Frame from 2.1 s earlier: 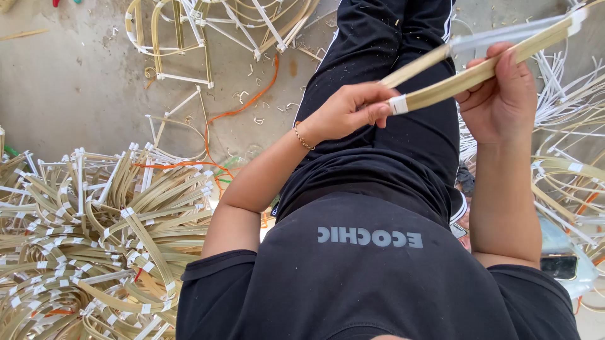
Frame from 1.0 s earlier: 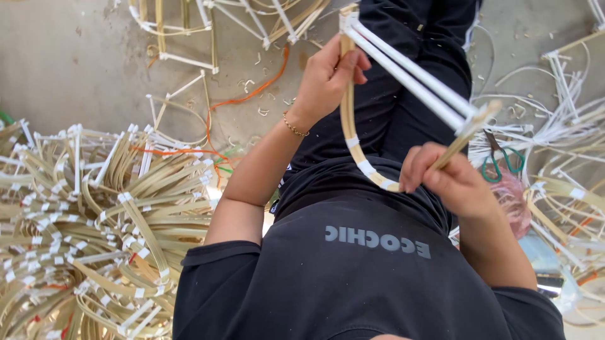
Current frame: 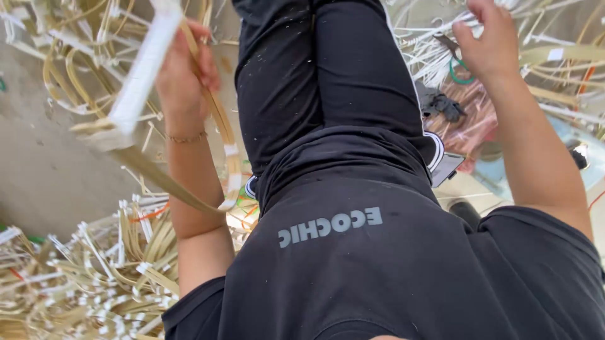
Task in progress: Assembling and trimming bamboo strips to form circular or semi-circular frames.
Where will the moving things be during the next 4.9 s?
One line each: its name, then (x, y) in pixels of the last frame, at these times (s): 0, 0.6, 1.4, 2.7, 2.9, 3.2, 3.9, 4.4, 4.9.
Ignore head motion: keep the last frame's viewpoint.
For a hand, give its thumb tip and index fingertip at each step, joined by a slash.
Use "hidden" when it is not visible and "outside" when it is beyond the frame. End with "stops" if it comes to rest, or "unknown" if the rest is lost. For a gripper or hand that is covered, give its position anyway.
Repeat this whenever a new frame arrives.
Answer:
U-shaped bamboo frame with white crossbar: (165, 113) (233, 117) (239, 130) (282, 188) (290, 189) (281, 184) (260, 150) (255, 95) (266, 138)
red-handled pruning shears: hidden hidden (433, 45) (340, 98) (342, 98) (336, 94) (329, 48) outside (326, 7)
dark gray cloth glove: (440, 102) (452, 86) (460, 48) stops
left hand: (172, 28)/(203, 37) (266, 52)/(278, 70) (265, 73)/(279, 79) (280, 92)/(293, 82) (284, 94)/(298, 84) (287, 91)/(299, 78) (256, 66)/(264, 52) (178, 73)/(157, 36) (297, 76)/(308, 73)
right hand: (460, 28)/(471, 11) (478, 86)/(477, 79) (475, 68)/(474, 62) (368, 139)/(340, 81) (368, 139)/(343, 83) (358, 138)/(340, 84) (349, 90)/(347, 72) (329, 50)/(324, 4) (335, 77)/(310, 26)

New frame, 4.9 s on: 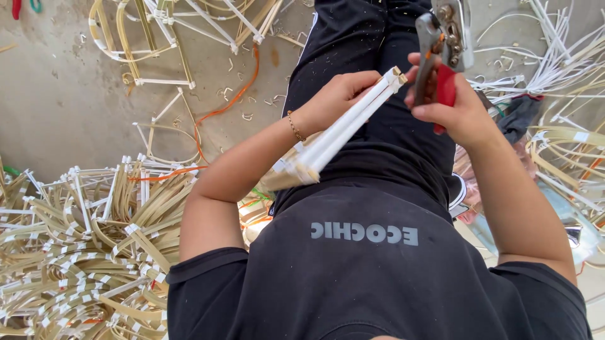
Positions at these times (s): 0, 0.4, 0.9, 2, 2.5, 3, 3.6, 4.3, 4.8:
U-shaped bamboo frame with white crossbar: (326, 142) (344, 162) (345, 164) (349, 145) (329, 132) (319, 120) (304, 96) (462, 3) (346, 22)
red-handled pruning shears: (440, 52) (443, 93) (433, 118) (379, 132) stops
left hand: (382, 99)/(390, 100) (380, 86)/(383, 90) (377, 85)/(377, 94) (393, 101)/(404, 95) (384, 91)/(377, 104) (379, 90)/(389, 93) (355, 45)/(368, 41) (378, 97)/(384, 60) (348, 79)/(354, 52)
right hand: (417, 113)/(412, 62) (442, 152)/(432, 114) (434, 176)/(424, 132) (411, 92)/(427, 68) (407, 92)/(421, 80) (397, 94)/(419, 77) (405, 102)/(418, 61) (488, 79)/(482, 69) (508, 127)/(520, 121)

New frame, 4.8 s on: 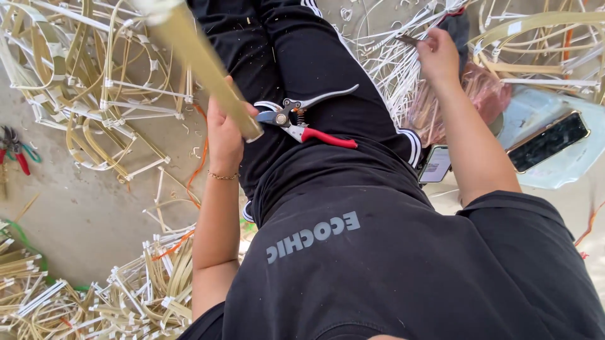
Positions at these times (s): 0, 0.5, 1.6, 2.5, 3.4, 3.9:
U-shaped bamboo frame with white crossbar: (203, 61) (203, 101) (233, 88) (269, 108) (247, 48) (248, 39)
dark gray cloth glove: (456, 33) (420, 48) hidden (224, 107) (216, 97) (222, 66)
left hand: (239, 103)/(230, 79) (244, 118)/(240, 86) (210, 103)/(229, 89) (209, 106)/(217, 93) (232, 109)/(233, 97) (240, 119)/(238, 91)
right hand: (419, 44)/(428, 32) (424, 50)/(435, 43) (233, 122)/(236, 108) (222, 103)/(227, 100) (214, 103)/(224, 66) (221, 76)/(217, 36)

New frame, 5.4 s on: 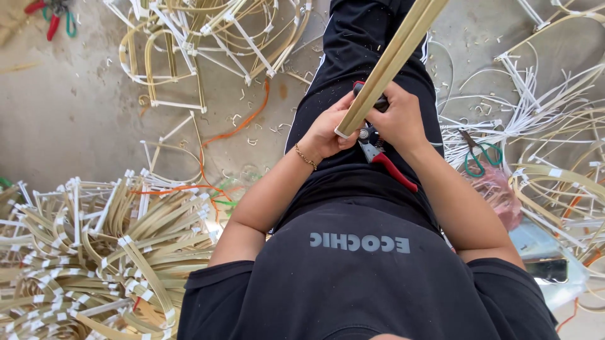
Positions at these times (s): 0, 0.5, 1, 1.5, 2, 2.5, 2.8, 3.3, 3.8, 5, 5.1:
U-shaped bamboo frame with white crossbar: (392, 61) (380, 44) (405, 76) (405, 82) (409, 77) (443, 82) (446, 84) (457, 82) (458, 85) (355, 86) (362, 84)
dark gray cloth glove: (373, 97) (385, 105) (451, 66) (461, 61) (416, 89) (382, 104) (406, 90) (392, 119) (385, 105) (390, 101) (383, 105)
left hand: (359, 111)/(371, 91) (359, 114)/(359, 108) (366, 130)/(380, 118) (360, 128)/(372, 125) (365, 125)/(369, 126) (362, 133)/(370, 110) (366, 140)/(379, 118) (381, 147)/(384, 134) (366, 140)/(376, 123) (361, 116)/(369, 111) (361, 115)/(369, 107)
right hand: (360, 103)/(364, 86) (378, 103)/(378, 100) (427, 61)/(443, 66) (436, 56)/(461, 50) (397, 86)/(414, 72) (375, 101)/(380, 85) (402, 85)/(406, 84) (394, 99)/(393, 97) (382, 107)/(381, 95) (386, 88)/(393, 65) (371, 95)/(382, 74)

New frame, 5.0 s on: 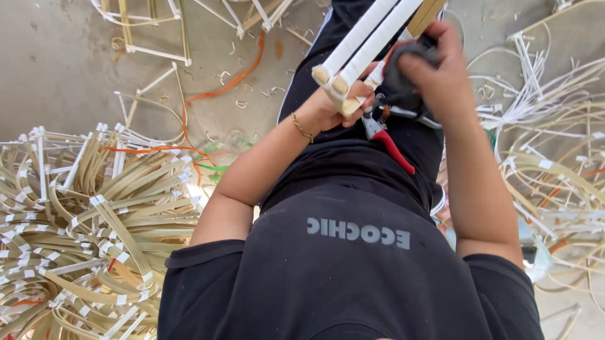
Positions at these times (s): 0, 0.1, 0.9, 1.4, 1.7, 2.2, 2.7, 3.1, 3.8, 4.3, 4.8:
U-shaped bamboo frame with white crossbar: (369, 52) (377, 50) (370, 48) (407, 103) (363, 88) (423, 46) (420, 74) (399, 75) hidden hidden hidden
dark gray cloth glove: (408, 74) (398, 77) (406, 32) (385, 65) (431, 53) hidden hidden hidden (469, 152) stops
U-shaped bamboo frame with white crossbar: (578, 68) (578, 68) (578, 68) (578, 68) (578, 68) (578, 68) (578, 68) (578, 68) (578, 68) (578, 68) (586, 43)
left hand: (371, 88)/(380, 82) (372, 87)/(382, 78) (366, 71)/(379, 75) (368, 79)/(383, 58) (365, 69)/(379, 51) (372, 38)/(365, 30) (375, 42)/outside (335, 15)/outside (304, 19)/outside (360, 35)/outside (358, 35)/outside
right hand: (405, 58)/(417, 31) (386, 64)/(402, 40) (405, 20)/(413, 25) (380, 57)/(382, 55) (426, 47)/(431, 45) (408, 93)/(458, 35) (436, 90)/(432, 84) (409, 125)/(410, 115) (463, 96)/(466, 85) (526, 66)/(550, 58) (589, 32)/(586, 35)

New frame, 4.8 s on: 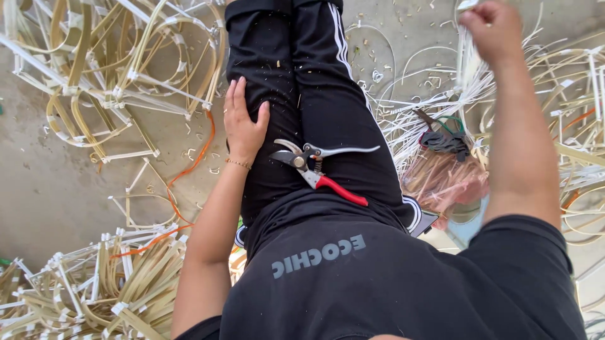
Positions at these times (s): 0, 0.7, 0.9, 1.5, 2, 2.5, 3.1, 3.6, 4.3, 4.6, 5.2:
dark gray cloth glove: (444, 144) (444, 144) (444, 144) (444, 144) (444, 144) (444, 144) (444, 144) (444, 144) (444, 144) (444, 144) (430, 118)
U-shaped bamboo frame with white crossbar: (471, 24) (295, 157) (274, 167) (283, 147) (310, 157) (298, 160) (275, 162) (272, 159) (357, 138) (327, 121) (242, 103)
left hand: (265, 105)/(241, 78) (203, 116)/(206, 112) (187, 116)/(197, 113) (206, 173)/(178, 146) (266, 230)/(220, 209) (191, 145)/(198, 141) (195, 137)/(200, 133) (159, 127)/(193, 141) (315, 137)/(324, 123) (310, 138)/(317, 121) (272, 144)/(274, 111)
right hand: (466, 17)/(466, 18) (399, 86)/(365, 75) (320, 193)/(304, 159) (342, 118)/(330, 100) (341, 118)/(331, 97) (343, 175)/(349, 135) (322, 213)/(328, 192) (315, 181)/(327, 184) (370, 176)/(353, 170) (429, 131)/(410, 129) (447, 98)/(443, 93)

